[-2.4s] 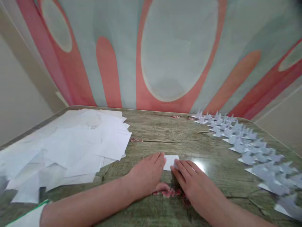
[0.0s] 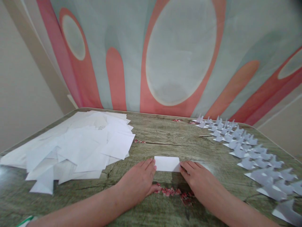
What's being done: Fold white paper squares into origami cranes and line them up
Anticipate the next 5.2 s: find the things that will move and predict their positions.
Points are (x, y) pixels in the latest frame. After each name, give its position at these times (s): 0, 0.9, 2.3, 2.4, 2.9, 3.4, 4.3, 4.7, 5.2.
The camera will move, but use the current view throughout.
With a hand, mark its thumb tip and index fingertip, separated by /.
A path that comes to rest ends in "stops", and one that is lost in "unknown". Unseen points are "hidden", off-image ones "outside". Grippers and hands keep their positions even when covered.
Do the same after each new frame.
folded white paper: (167, 164) (171, 164) (174, 156) (174, 157) (172, 159) (173, 158) (175, 159) stops
left hand: (159, 189)/(156, 169) (157, 174)/(163, 158) (173, 161)/(175, 146) (174, 162)/(176, 148) (173, 160)/(176, 149) (174, 162)/(176, 148) (173, 160)/(175, 153) stops
right hand: (189, 175)/(181, 171) (176, 174)/(177, 164) (185, 151)/(184, 143) (185, 151)/(183, 144) (183, 153)/(181, 149) (183, 156)/(181, 154) (183, 156)/(181, 154) (182, 157)/(181, 156) (181, 158)/(179, 157)

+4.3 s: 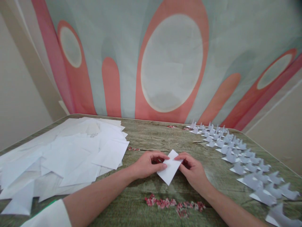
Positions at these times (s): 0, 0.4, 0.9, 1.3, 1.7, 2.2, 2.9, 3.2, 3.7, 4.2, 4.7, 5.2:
folded white paper: (170, 167) (169, 169) (169, 168) (168, 168) (168, 172) (169, 172) (168, 169) (168, 170) (168, 171) (167, 172) (171, 160) (172, 159)
left hand: (168, 168)/(170, 161) (168, 168)/(170, 162) (168, 169)/(170, 162) (169, 174)/(172, 163) (169, 171)/(170, 166) (168, 166)/(169, 167) (167, 161)/(167, 165) (167, 161)/(166, 163) (167, 163)/(167, 161) (166, 163)/(168, 160) (165, 157)/(167, 155) (166, 160)/(170, 155)
right hand: (178, 164)/(175, 162) (177, 165)/(176, 163) (176, 166)/(174, 164) (177, 166)/(174, 164) (176, 167)/(173, 166) (174, 167)/(173, 169) (176, 166)/(175, 169) (175, 165)/(176, 168) (177, 163)/(173, 163) (172, 168)/(176, 176) (179, 159)/(177, 164) (177, 160)/(177, 166)

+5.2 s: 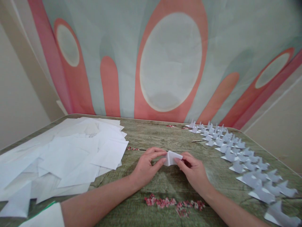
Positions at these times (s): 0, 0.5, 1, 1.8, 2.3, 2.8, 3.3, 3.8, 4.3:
folded white paper: (172, 158) (172, 161) (172, 162) (170, 164) (169, 163) (169, 163) (169, 163) (169, 164) (169, 169)
left hand: (165, 160)/(169, 154) (168, 167)/(172, 157) (168, 166)/(174, 160) (170, 167)/(170, 165) (167, 164)/(168, 164) (167, 164)/(169, 166) stops
right hand: (177, 160)/(177, 165) (177, 162)/(175, 162) (176, 164)/(174, 164) (175, 166)/(172, 167) (174, 167)/(170, 166) stops

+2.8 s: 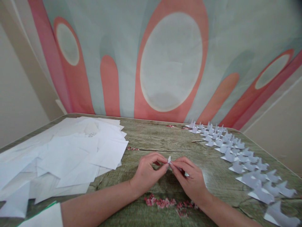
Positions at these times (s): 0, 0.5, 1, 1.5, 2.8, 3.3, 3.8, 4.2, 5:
folded white paper: (169, 163) (170, 163) (169, 165) (170, 169) (169, 170) (170, 171) (169, 174) stops

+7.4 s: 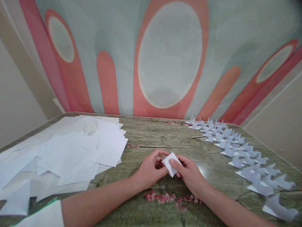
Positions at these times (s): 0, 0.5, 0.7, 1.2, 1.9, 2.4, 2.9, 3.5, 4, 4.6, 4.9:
folded white paper: (171, 164) (172, 163) (172, 163) (172, 166) (170, 165) (172, 170) (170, 167) (168, 163) (168, 171) (163, 162) (165, 168)
left hand: (171, 169)/(169, 157) (173, 169)/(171, 156) (175, 172)/(171, 156) (172, 175)/(171, 156) (172, 175)/(169, 177) (173, 166)/(170, 176) (169, 159)/(167, 171) (166, 158)/(167, 167) (169, 162)/(168, 166) (162, 152)/(161, 155) (166, 157)/(165, 160)
right hand: (171, 161)/(169, 165) (171, 160)/(170, 165) (170, 160)/(170, 166) (169, 164)/(168, 167) (169, 163)/(171, 169) (172, 161)/(172, 167) (172, 159)/(171, 166) (170, 163)/(171, 168) (166, 172)/(169, 179) (170, 163)/(176, 170) (170, 164)/(173, 172)

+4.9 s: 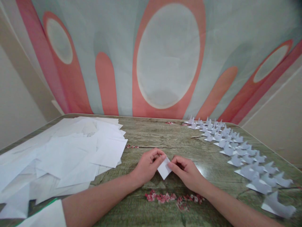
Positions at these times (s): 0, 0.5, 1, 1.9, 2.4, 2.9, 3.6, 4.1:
folded white paper: (165, 168) (167, 161) (169, 165) (171, 164) stops
left hand: (166, 157)/(165, 160) (162, 154)/(163, 151) (164, 159)/(165, 156) (167, 171)/(171, 166) (171, 180)/(172, 167) (172, 180)/(172, 163) (176, 193)/(173, 167) (174, 198)/(173, 165)
right hand: (169, 164)/(173, 172) (173, 160)/(179, 169) (174, 158)/(173, 154) (174, 160)/(173, 159) (175, 158)/(172, 158) (175, 161)/(170, 157) (177, 172)/(172, 158) (184, 168)/(170, 161)

